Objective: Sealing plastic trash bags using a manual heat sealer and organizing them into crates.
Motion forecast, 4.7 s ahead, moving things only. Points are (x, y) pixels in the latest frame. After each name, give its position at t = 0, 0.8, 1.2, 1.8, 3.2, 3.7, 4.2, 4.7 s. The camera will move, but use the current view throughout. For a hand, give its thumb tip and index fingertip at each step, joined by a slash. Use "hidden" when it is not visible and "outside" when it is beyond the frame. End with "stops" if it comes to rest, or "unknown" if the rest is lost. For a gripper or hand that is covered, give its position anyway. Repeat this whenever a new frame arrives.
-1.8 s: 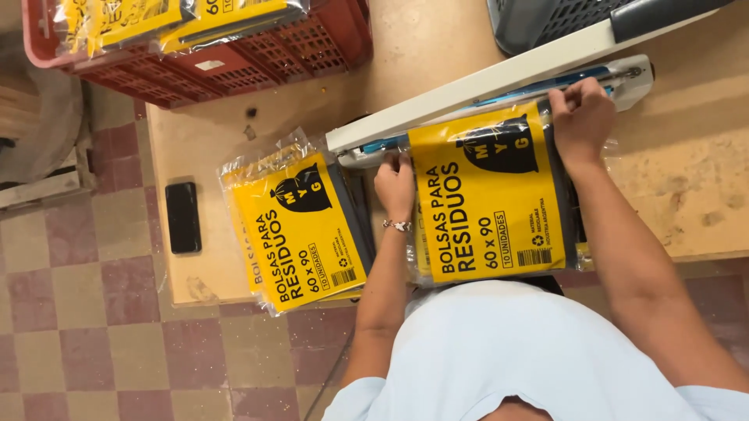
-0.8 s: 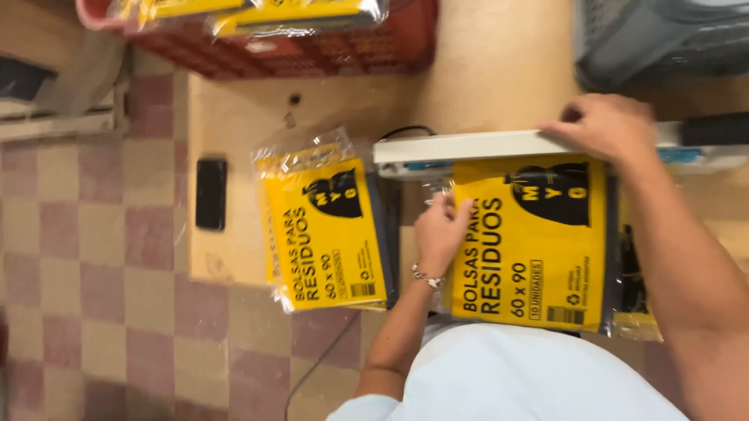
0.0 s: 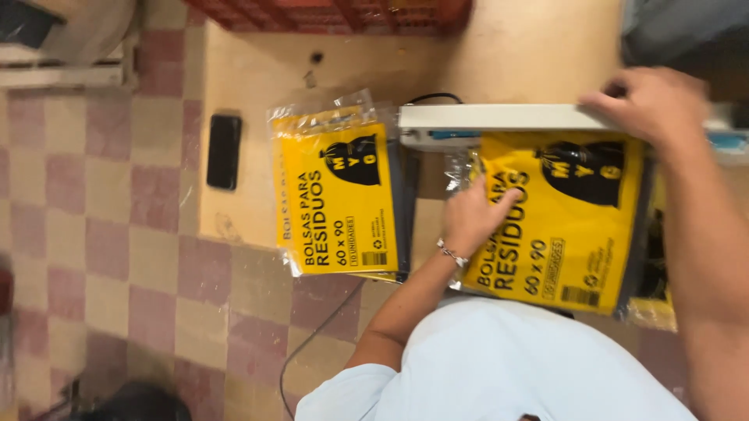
yellow 60x90 trash bag pack: (552, 222) (518, 250) (485, 269) (328, 201) (324, 285) (323, 358) outside outside
stack of yellow 60x90 trash bag packs: (339, 196) (339, 196) (339, 196) (339, 196) (342, 275) (344, 336) outside outside
white heat sealer with black-handled lever: (585, 118) (538, 117) stops
left hand: (516, 189)/(498, 188) (475, 225)/(481, 214) (446, 243)/(444, 240) (309, 195)/(285, 193) (323, 279)/(311, 272) (316, 343)/(312, 327) outside outside
right hand: (575, 101)/(604, 105) (528, 162)/(533, 149) (453, 204)/(492, 206) (391, 246)/(404, 209) (335, 311)/(365, 252) (356, 339)/(351, 303) outside outside

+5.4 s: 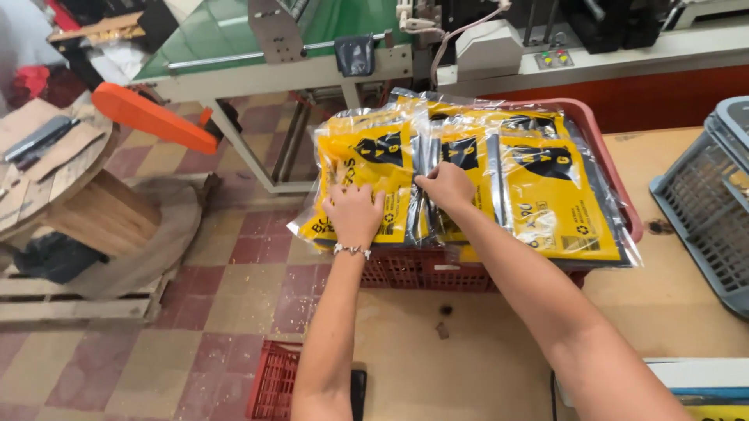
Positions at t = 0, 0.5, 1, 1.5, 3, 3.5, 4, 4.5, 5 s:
yellow 60x90 trash bag pack: (377, 181) (448, 185) (501, 178) (543, 162) (550, 164) stops
stack of yellow 60x90 trash bag packs: (365, 193) (368, 193) (379, 189) (390, 182) (398, 185) stops
left hand: (385, 191)/(370, 191) (471, 199)/(471, 196) (444, 186)/(428, 168) (443, 194)/(404, 169) (440, 266)/(419, 215) (446, 250)/(419, 206) (451, 242)/(423, 200) stops
right hand: (416, 183)/(430, 186) (459, 178)/(493, 168) (531, 179)/(552, 167) (474, 216)/(496, 168) (554, 265)/(544, 219) (563, 242)/(541, 199) unknown

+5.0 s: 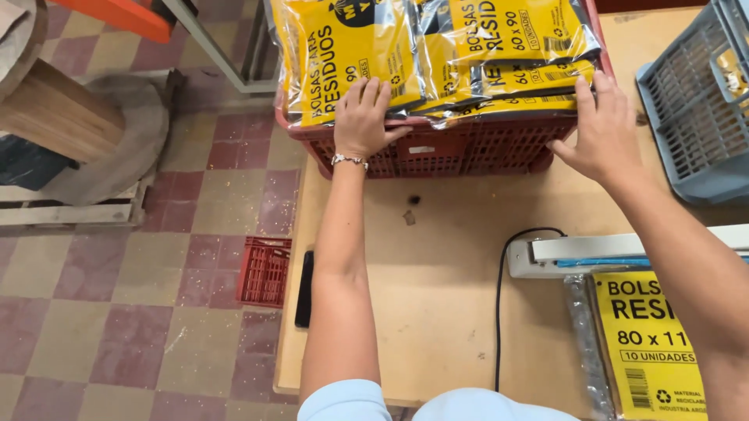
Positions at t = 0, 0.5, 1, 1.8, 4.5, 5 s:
black smartphone: (304, 290) (304, 290) (304, 290) (304, 290) outside outside
left hand: (414, 124)/(388, 83) (429, 284)/(421, 251) outside (295, 397)/(284, 397) unknown
right hand: (549, 142)/(579, 79) (477, 301)/(465, 262) (483, 416)/(464, 392) (409, 348)/(413, 349) outside/(505, 419) outside

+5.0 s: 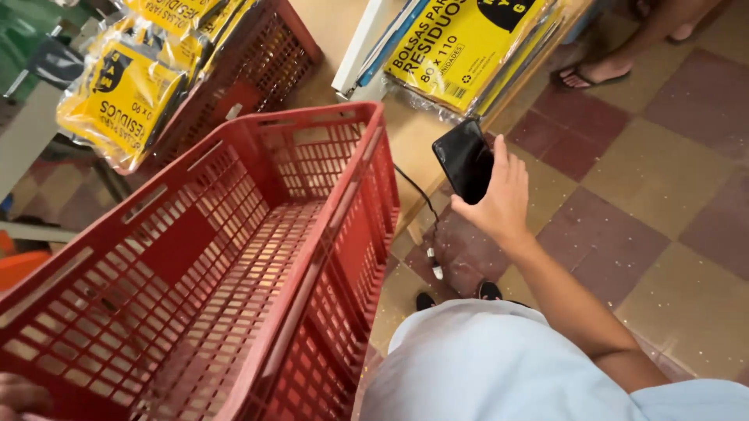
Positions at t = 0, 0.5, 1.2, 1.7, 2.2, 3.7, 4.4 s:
empty red plastic crate: hidden (237, 231) (260, 215) (255, 217) stops
black smartphone: (467, 161) (459, 169) (466, 165) (503, 157) (533, 162) (463, 48) outside
right hand: (455, 200)/(501, 135) (442, 200)/(485, 149) (447, 196)/(490, 145) (499, 198)/(529, 124) (573, 209)/(561, 146) (481, 45)/(470, 8) outside

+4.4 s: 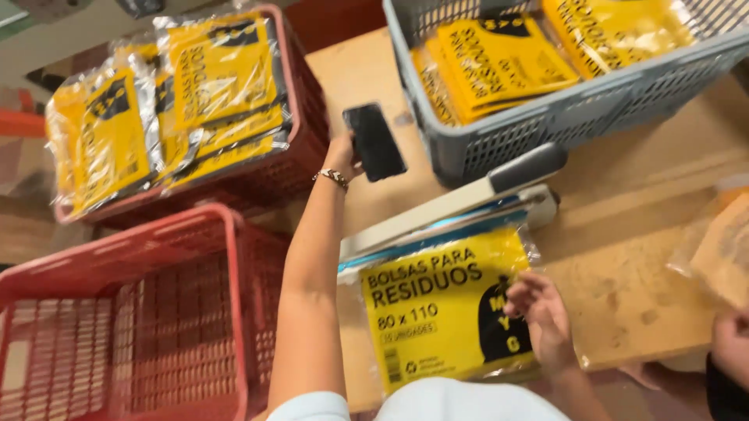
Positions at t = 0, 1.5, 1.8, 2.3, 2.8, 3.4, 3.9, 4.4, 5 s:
white heat sealer with black-handled lever: (451, 205) (451, 205) (451, 205) (451, 205) (451, 205) (451, 205) (451, 205) (429, 215) (427, 219)
black smartphone: (374, 141) (371, 164) stops
yellow 60x90 trash bag pack: (503, 56) (489, 30) (536, 53) (500, 189) (433, 338) (433, 318) (435, 307) (435, 302) (434, 299)
left hand: (357, 133)/(359, 137) (246, 302)/(234, 313) (264, 307)/(237, 302) (439, 392)/(447, 357) (390, 293)/(393, 286) (365, 279)/(368, 281) (359, 261)/(362, 264) (355, 255)/(360, 276) (389, 277)/(383, 291)
right hand: (540, 305)/(524, 278) (478, 54)/(482, 59) (443, 162)/(448, 161) (393, 329)/(400, 317) (440, 345)/(444, 325) (471, 251)/(478, 244) (457, 222)/(476, 226) (407, 206)/(436, 201) (408, 209)/(433, 208)

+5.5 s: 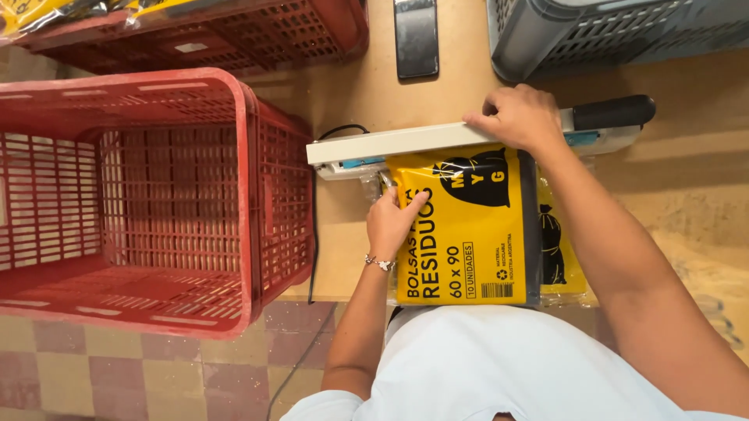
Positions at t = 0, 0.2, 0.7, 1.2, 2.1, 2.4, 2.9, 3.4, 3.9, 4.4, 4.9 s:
white heat sealer with black-handled lever: (480, 133) (479, 134) (488, 131) (511, 120) stops
yellow 60x90 trash bag pack: (466, 227) (464, 227) (466, 229) (467, 240) (465, 246) (467, 244) (474, 253) (643, 261) (657, 247) stops
left hand: (428, 190)/(404, 209) (428, 193)/(406, 208) (428, 199)/(411, 207) (416, 219)/(415, 203) (388, 180)/(385, 182) (393, 176)/(388, 181) (398, 184)/(400, 185) (463, 224)/(466, 232) (481, 243)/(484, 248) (388, 270)/(392, 270) (418, 245)/(415, 242)
right hand: (461, 113)/(485, 119) (463, 113)/(488, 118) (484, 102)/(490, 100) (505, 213)/(535, 184) (524, 156)/(526, 155) (529, 150)/(535, 158) (522, 238)/(548, 221) (692, 226)/(728, 217) outside outside unknown

